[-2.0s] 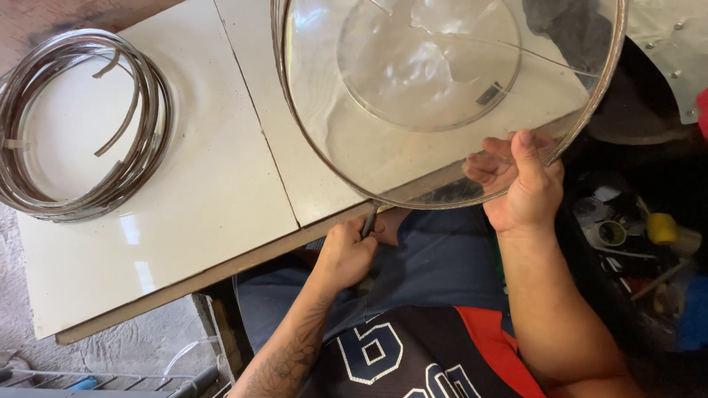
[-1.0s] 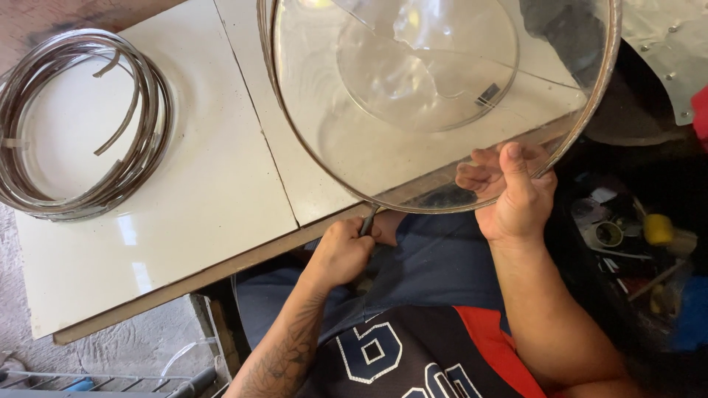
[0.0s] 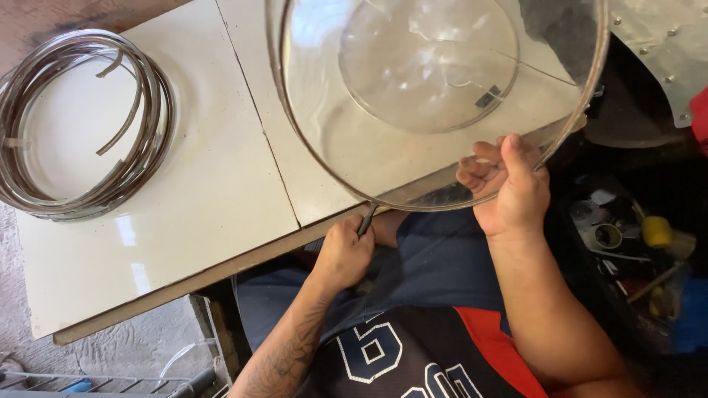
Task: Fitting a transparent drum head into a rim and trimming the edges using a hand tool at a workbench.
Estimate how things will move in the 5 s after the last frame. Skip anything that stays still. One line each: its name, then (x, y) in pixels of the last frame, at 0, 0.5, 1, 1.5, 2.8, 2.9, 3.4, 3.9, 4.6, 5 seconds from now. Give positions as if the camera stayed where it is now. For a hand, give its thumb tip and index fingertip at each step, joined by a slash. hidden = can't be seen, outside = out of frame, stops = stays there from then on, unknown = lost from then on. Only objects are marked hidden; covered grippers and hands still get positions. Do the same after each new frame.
cracked clear drum head with metal rim: (442, 57) (462, 64) (462, 64) (450, 60) (460, 66) (463, 67) (457, 63) (452, 66) (436, 81) (430, 82)
left hand: (367, 232)/(368, 242) (368, 232)/(365, 239) (370, 232)/(370, 238) (363, 233)/(364, 239) (371, 242)/(382, 234) (370, 241)/(382, 234) (369, 239)/(378, 241) (362, 237)/(370, 241) (369, 247)/(371, 248) (376, 242)/(381, 244)
right hand: (516, 138)/(504, 143) (532, 137)/(519, 143) (530, 141)/(518, 148) (524, 143)/(509, 149) (537, 137)/(524, 142) (537, 137)/(524, 142) (530, 141)/(517, 149) (528, 141)/(510, 148) (503, 140)/(506, 154) (499, 138)/(502, 150)

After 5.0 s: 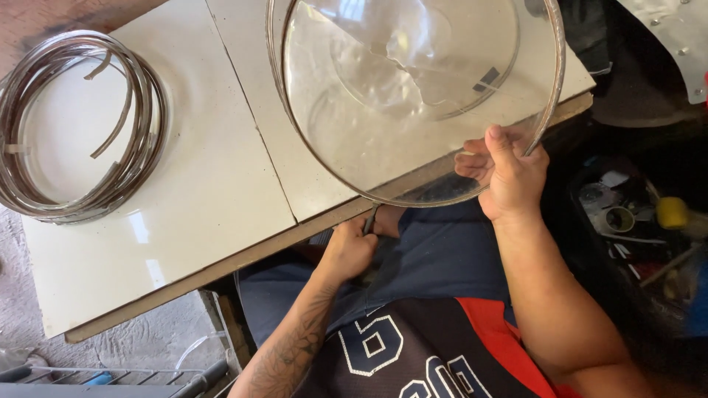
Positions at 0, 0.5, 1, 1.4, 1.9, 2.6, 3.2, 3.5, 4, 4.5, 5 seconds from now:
cracked clear drum head with metal rim: (423, 69) (422, 68) (420, 67) (428, 75) (435, 76) (436, 72) (429, 67) (433, 68) (437, 68) (431, 65) (440, 67)
small dark metal hand tool: (370, 223) (373, 221) (372, 218) (371, 221) (372, 229) (377, 221) (377, 214) (376, 214) (376, 215) (382, 214) (381, 211)
left hand: (374, 236)/(379, 237) (376, 233)/(379, 238) (375, 226)/(375, 233) (372, 226)/(375, 236) (378, 238)/(376, 244) (386, 230)/(389, 231) (382, 223)/(381, 232) (379, 224)/(378, 231) (380, 228)/(378, 233) (385, 229)/(384, 237) (385, 220)/(387, 230)

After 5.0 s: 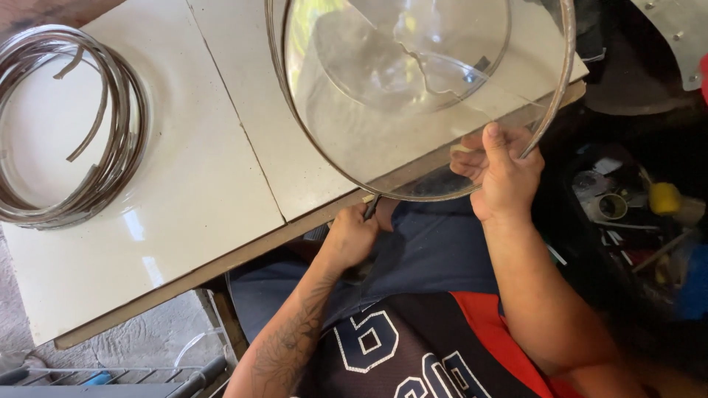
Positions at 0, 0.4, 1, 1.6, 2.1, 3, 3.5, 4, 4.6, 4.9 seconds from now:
cracked clear drum head with metal rim: (427, 60) (428, 64) (424, 64) (431, 78) (428, 70) (428, 78) (421, 84) (420, 84) (422, 76) (419, 83)
small dark metal hand tool: (371, 209) (368, 212) (373, 216) (373, 221) (373, 217) (364, 215) (357, 224) stops
left hand: (375, 218)/(377, 229) (371, 221)/(370, 229) (374, 232)/(378, 236) (376, 230)/(372, 242) (379, 229)/(379, 237) (368, 224)/(366, 233) (361, 236)/(358, 243) (368, 235)/(366, 240) (364, 229)/(365, 237) (362, 231)/(363, 239)
right hand: (495, 122)/(498, 134) (495, 120)/(502, 132) (493, 118)/(500, 133) (496, 123)/(500, 136) (494, 123)/(499, 136) (490, 129)/(490, 143) (480, 128)/(503, 142) stops

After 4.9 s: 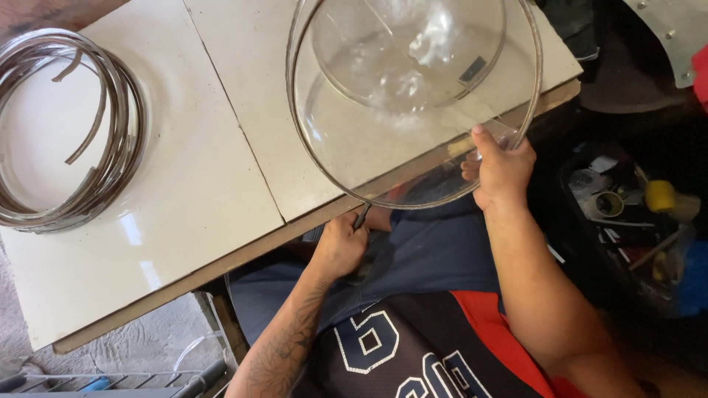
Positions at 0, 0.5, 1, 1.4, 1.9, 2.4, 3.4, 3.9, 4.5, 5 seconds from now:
left hand: (361, 229)/(363, 237) (365, 234)/(363, 238) (366, 231)/(365, 237) (364, 229)/(366, 237) (363, 228)/(363, 236) (371, 232)/(368, 240) stops
right hand: (476, 128)/(493, 135) (480, 127)/(497, 133) (478, 128)/(496, 134) (478, 129)/(495, 134) (477, 129)/(495, 133) (477, 128)/(496, 134) (479, 135)/(495, 147) (479, 135)/(498, 142) (479, 139)/(493, 157) (478, 138)/(490, 154)

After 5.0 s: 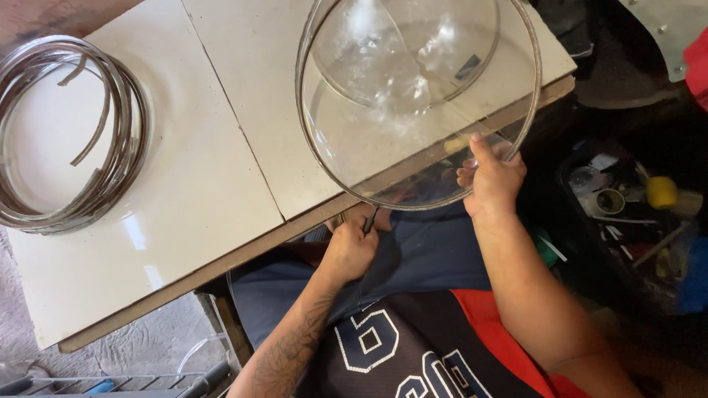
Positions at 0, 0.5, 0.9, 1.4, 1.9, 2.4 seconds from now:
cracked clear drum head with metal rim: (421, 88) (400, 111) stops
small dark metal hand tool: (370, 222) (350, 228) (349, 227) (347, 234) (345, 235) (340, 238)
left hand: (372, 229)/(367, 240) (359, 239)/(355, 245) (357, 240)/(358, 248) (351, 247)/(360, 249) (353, 245)/(357, 252) (345, 252)/(352, 255)
right hand: (473, 135)/(485, 150) (456, 145)/(461, 157) (489, 120)/(490, 131) (508, 86)/(516, 95) outside outside

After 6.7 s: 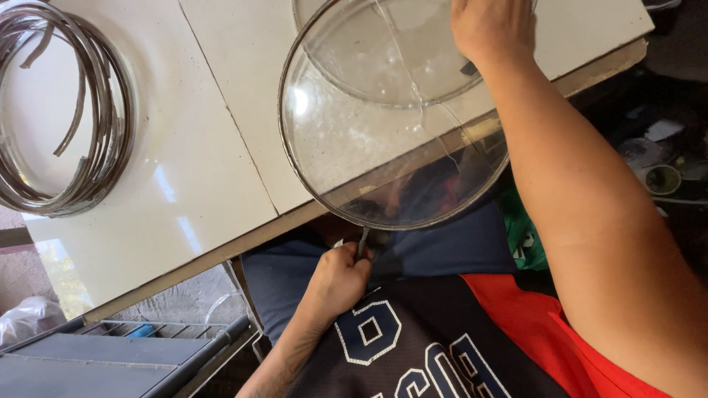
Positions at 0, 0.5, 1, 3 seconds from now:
cracked clear drum head with metal rim: hidden hidden (406, 98) outside
small dark metal hand tool: (362, 243) (363, 239) (362, 243) (361, 185)
left hand: (365, 262)/(371, 270) (368, 250)/(362, 266) (364, 256)/(354, 267) (366, 202)/(377, 188)

